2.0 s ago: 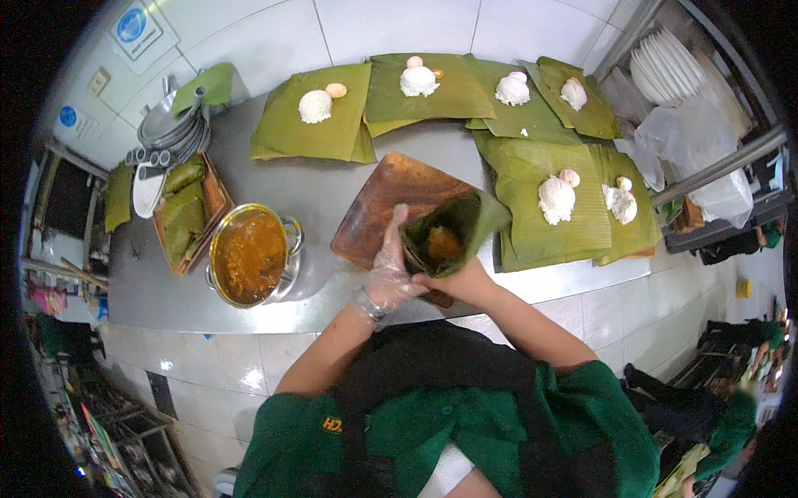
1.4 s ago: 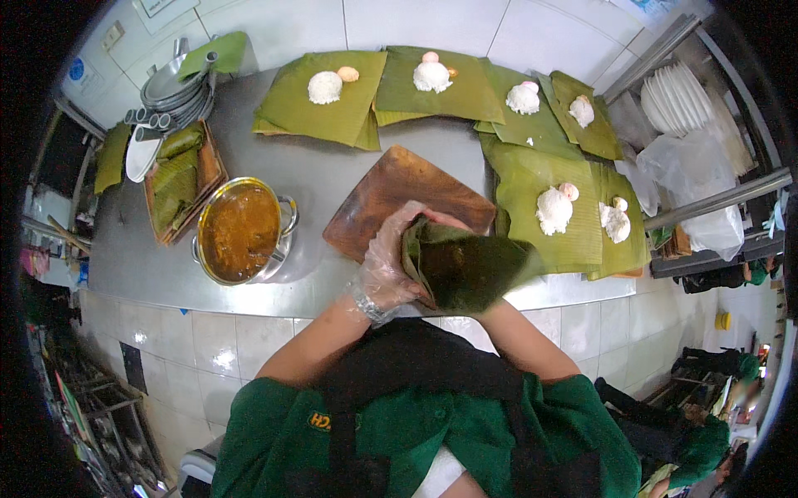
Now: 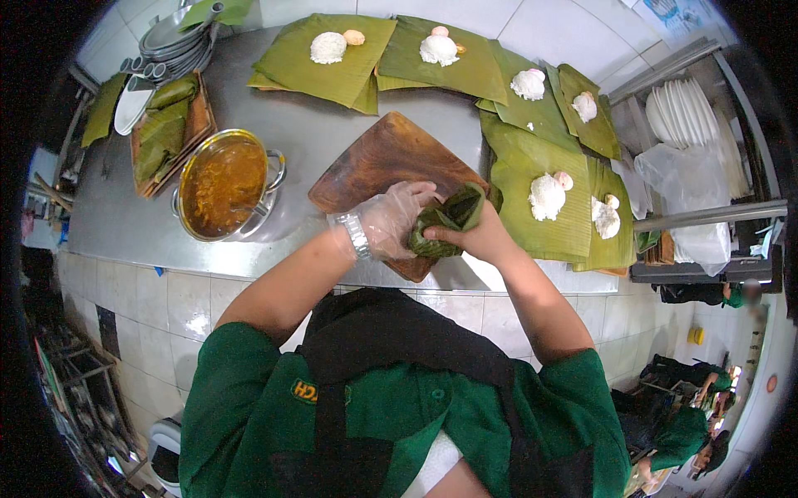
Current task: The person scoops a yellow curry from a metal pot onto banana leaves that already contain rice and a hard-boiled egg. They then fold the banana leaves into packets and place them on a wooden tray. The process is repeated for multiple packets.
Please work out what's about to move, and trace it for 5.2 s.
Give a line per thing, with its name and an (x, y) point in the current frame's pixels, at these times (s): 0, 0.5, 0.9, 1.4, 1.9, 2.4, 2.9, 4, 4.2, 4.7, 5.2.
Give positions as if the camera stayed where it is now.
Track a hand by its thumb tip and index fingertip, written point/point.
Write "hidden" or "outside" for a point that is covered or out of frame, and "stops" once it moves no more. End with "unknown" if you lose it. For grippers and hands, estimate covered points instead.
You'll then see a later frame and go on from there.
folded banana leaf packet: (445, 222) (439, 210) (424, 179) (374, 111) (90, 171) (135, 141) (160, 139) (133, 144) stops
square wooden plate: (397, 183) (397, 183) (397, 183) (397, 183) (397, 183) (397, 183) (397, 183) (415, 197) (408, 190) (376, 79) (109, 212)
left hand: (418, 251)/(437, 202) (431, 246)/(440, 197) (424, 194)/(416, 162) (367, 119)/(366, 96) (99, 154)/(120, 136) (139, 121)/(147, 128) (154, 123)/(166, 132) (169, 208)/(185, 202) (156, 210)/(164, 205) (134, 212)/(157, 171) (90, 277)/(94, 268)
right hand: (428, 238)/(437, 207) (425, 216)/(428, 178) (440, 193)/(430, 156) (368, 127)/(417, 85) (91, 149)/(122, 123) (213, 87)/(240, 75) (179, 108)/(209, 111) (458, 233)/(469, 242) (460, 225)/(463, 221) (519, 111)/(529, 93) (320, 96)/(329, 74)

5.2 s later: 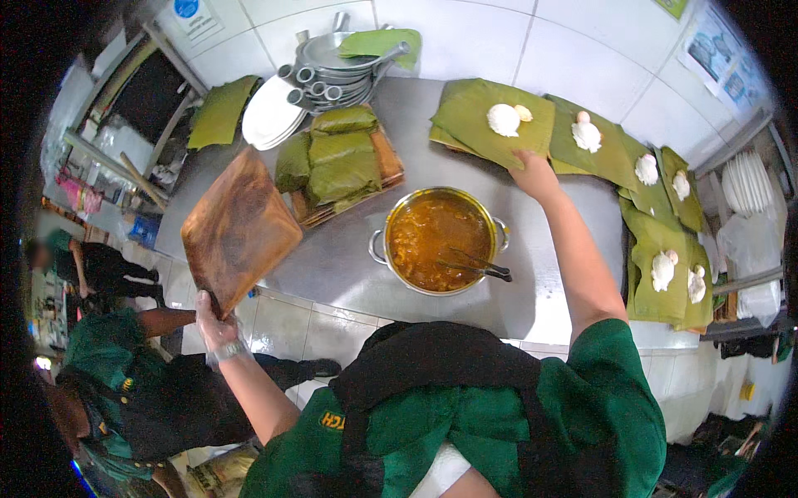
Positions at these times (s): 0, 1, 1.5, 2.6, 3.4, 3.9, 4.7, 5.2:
metal curry pot: (439, 240) (439, 240) (416, 250) (407, 243) (419, 249) (434, 252) (447, 248) (447, 248)
banana leaf with rice and egg: (494, 124) (499, 181) (505, 180) (530, 228) (536, 222) stops
metal tongs: (478, 266) (478, 266) (478, 266) (478, 266) (478, 266) (475, 256) (479, 250) (448, 251)
left hand: (205, 292)/(210, 283) (337, 258)/(335, 251) (352, 228)/(363, 231) (326, 225)/(337, 220) (343, 246)/(349, 248) (365, 239)/(377, 252) (371, 223)/(379, 237) (378, 222)/(382, 231)
right hand: (509, 169)/(514, 148) (524, 245)/(518, 233) (549, 237)/(540, 224) (579, 264)/(598, 223) (498, 273)/(502, 249) (512, 263)/(518, 254) (502, 260)/(508, 249) (467, 267)/(471, 255)

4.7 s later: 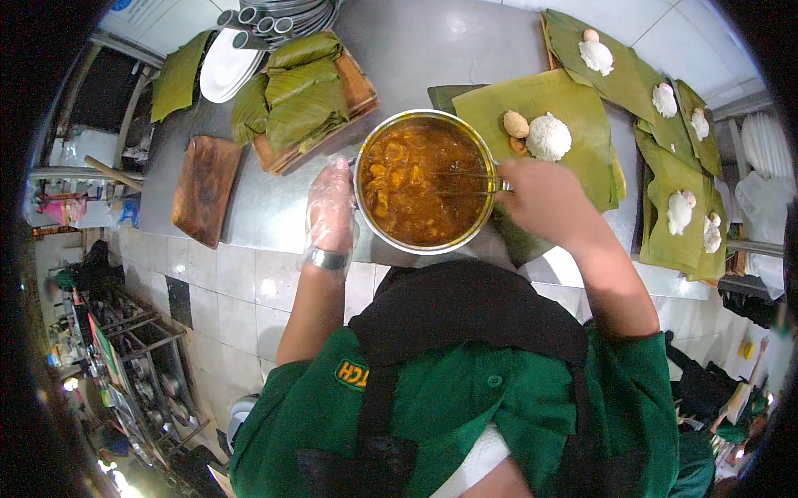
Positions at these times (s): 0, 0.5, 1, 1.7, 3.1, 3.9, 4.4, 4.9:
metal tongs: (471, 183) (435, 184) (462, 168) (496, 165) (483, 170) (539, 169) (602, 169) (534, 196)
curry chunk: hidden hidden hidden hidden hidden (474, 148) (573, 154) (575, 159)
left hand: (340, 161)/(353, 175) (347, 159)/(356, 167) (344, 156)/(350, 165) (345, 159)/(354, 168) (357, 176)/(364, 180) (361, 169)/(352, 173) stops
right hand: (500, 194)/(507, 181) (458, 202)/(464, 188) (490, 185)/(500, 176) (523, 183)/(525, 172) (509, 183)/(520, 182) (589, 186)/(586, 171) (627, 181)/(632, 178) (564, 205)/(566, 188)

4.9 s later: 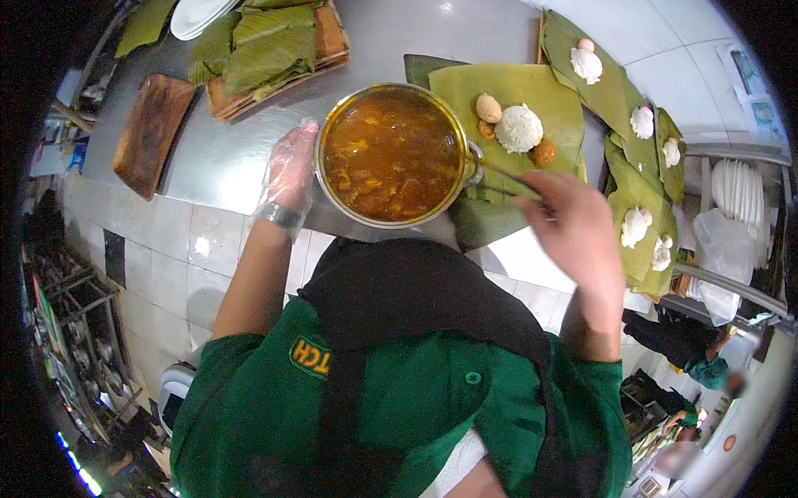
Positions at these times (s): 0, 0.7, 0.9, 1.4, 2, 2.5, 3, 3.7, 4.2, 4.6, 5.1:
metal tongs: (509, 183) (409, 179) (414, 177) (399, 175) (395, 172) (524, 181) (572, 166) (470, 164) (403, 158) (402, 158) (455, 155)
left hand: (319, 126)/(309, 134) (320, 110)/(320, 125) (319, 116)/(307, 124) (317, 117)/(320, 131) (318, 113)/(313, 121) (312, 119)/(300, 124) (309, 116)/(304, 124) (319, 118)/(316, 132) stops
right hand: (531, 198)/(535, 181) (437, 191)/(433, 172) (455, 191)/(450, 171) (433, 187)/(423, 164) (436, 183)/(426, 162) (558, 201)/(558, 177) (598, 186)/(597, 191) (493, 182)/(497, 173) (425, 172)/(422, 154) (430, 175)/(427, 152) (488, 178)/(494, 164)

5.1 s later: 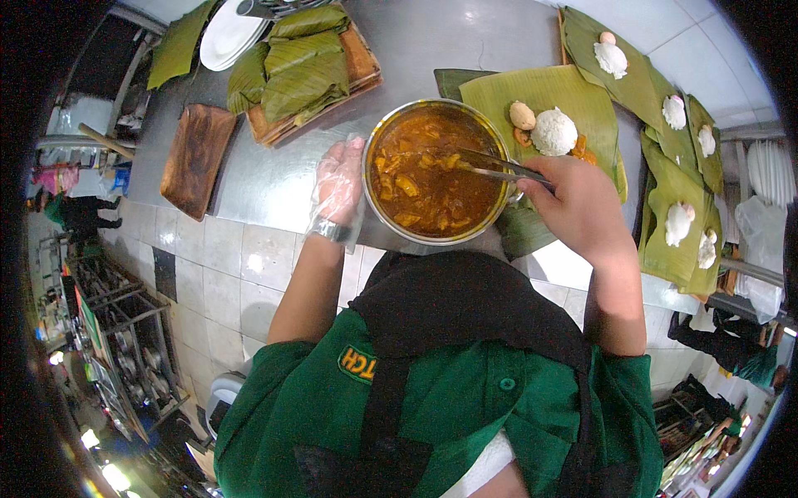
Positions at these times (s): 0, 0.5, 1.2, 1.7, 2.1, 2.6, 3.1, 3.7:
metal tongs: (491, 166) (436, 186) (481, 188) (460, 204) (479, 196) (468, 181) (519, 165) (645, 176)
curry chunk: hidden hidden hidden hidden hidden hidden (454, 158) (603, 136)
left hand: (360, 138)/(364, 151) (361, 134)/(366, 147) (363, 128)/(361, 135) (367, 125)/(366, 137) (364, 128)/(363, 139) (368, 125)/(366, 133) (359, 128)/(352, 133) (354, 130)/(351, 137)
right hand: (525, 186)/(529, 172) (464, 201)/(458, 183) (511, 192)/(498, 180) (486, 209)/(476, 192) (516, 206)/(503, 180) (502, 185)/(493, 170) (570, 175)/(555, 165) (669, 201)/(661, 192)

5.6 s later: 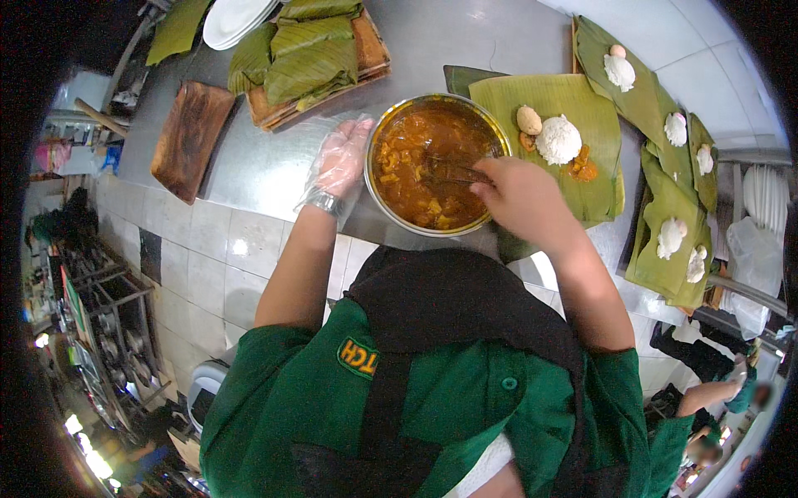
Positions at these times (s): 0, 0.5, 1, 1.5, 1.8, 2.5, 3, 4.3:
metal tongs: (454, 172) (442, 169) (474, 160) (492, 135) (487, 188) (448, 183) (472, 162) (622, 186)
left hand: (365, 121)/(363, 130) (368, 118)/(365, 125) (367, 117)/(351, 120) (366, 113)/(359, 120) (372, 109)/(366, 114) (365, 115)/(363, 122) (363, 114)/(360, 123) (355, 114)/(339, 120)
right hand: (482, 187)/(482, 170) (461, 183)/(458, 168) (498, 183)/(494, 163) (530, 156)/(522, 144) (523, 189)/(508, 177) (467, 197)/(462, 176) (507, 180)/(504, 160) (640, 209)/(644, 197)

